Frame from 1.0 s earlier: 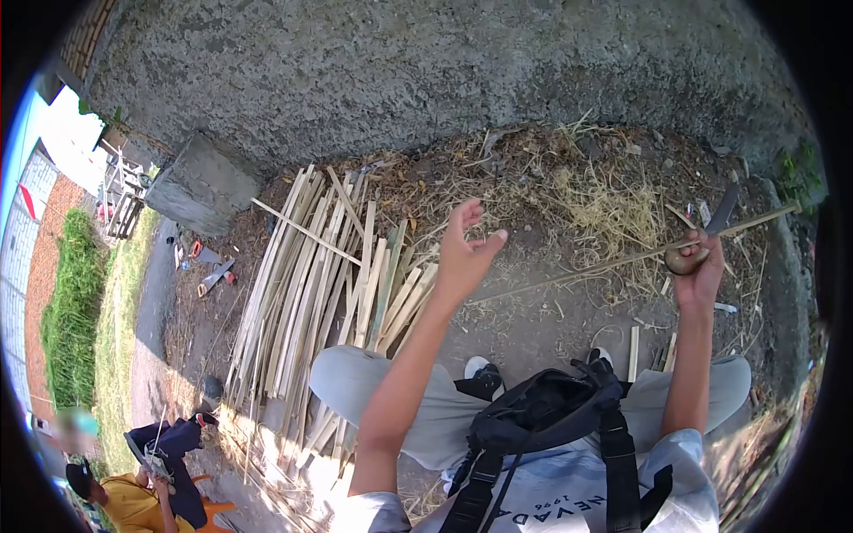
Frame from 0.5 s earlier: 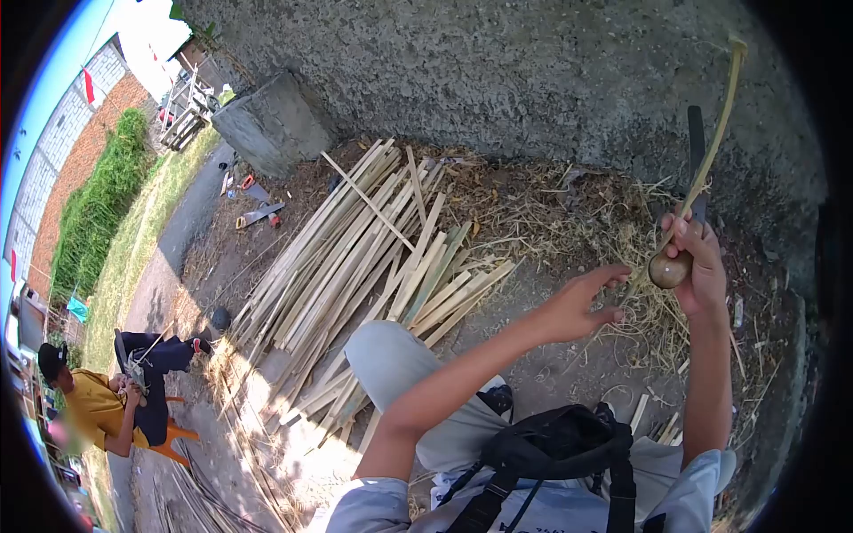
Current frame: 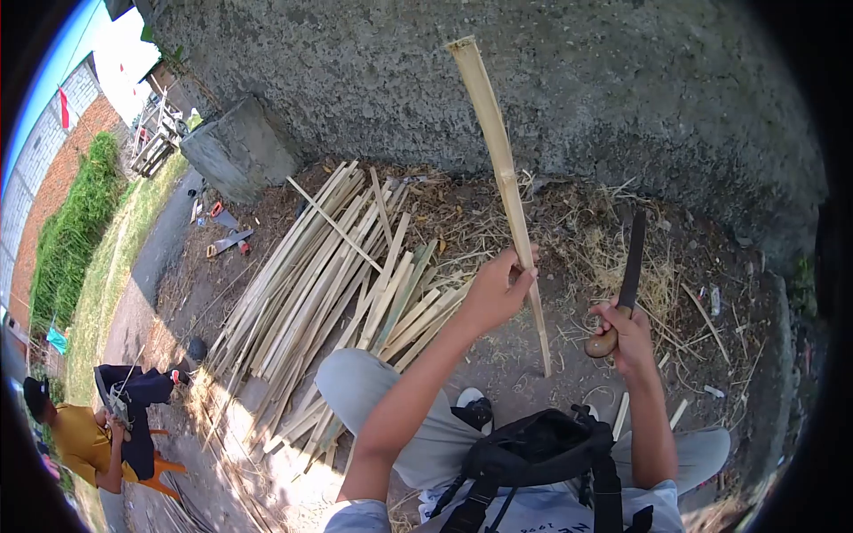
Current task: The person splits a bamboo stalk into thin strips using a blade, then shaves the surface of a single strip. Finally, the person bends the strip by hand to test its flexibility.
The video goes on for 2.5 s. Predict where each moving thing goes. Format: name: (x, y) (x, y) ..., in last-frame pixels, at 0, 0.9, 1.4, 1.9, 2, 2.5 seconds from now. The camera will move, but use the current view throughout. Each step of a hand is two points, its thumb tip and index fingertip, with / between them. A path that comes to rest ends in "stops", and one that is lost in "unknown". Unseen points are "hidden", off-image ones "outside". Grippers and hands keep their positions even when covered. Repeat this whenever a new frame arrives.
long flat bamboo strip: (514, 216) (614, 227) (640, 234) (627, 224) (630, 227) (620, 213)
dark-bladed knife with wooden handle: (628, 290) (653, 292) (657, 299) (648, 296) (646, 295) (658, 299)
left hand: (531, 270)/(535, 255) (684, 246)/(667, 175) (677, 241)/(693, 240) (668, 217)/(677, 234) (675, 215)/(681, 228) (583, 136)/(563, 105)
right hand: (605, 306)/(612, 304) (610, 316)/(622, 318) (612, 316)/(626, 323) (602, 310)/(617, 318) (603, 308)/(616, 317) (617, 299)/(629, 311)

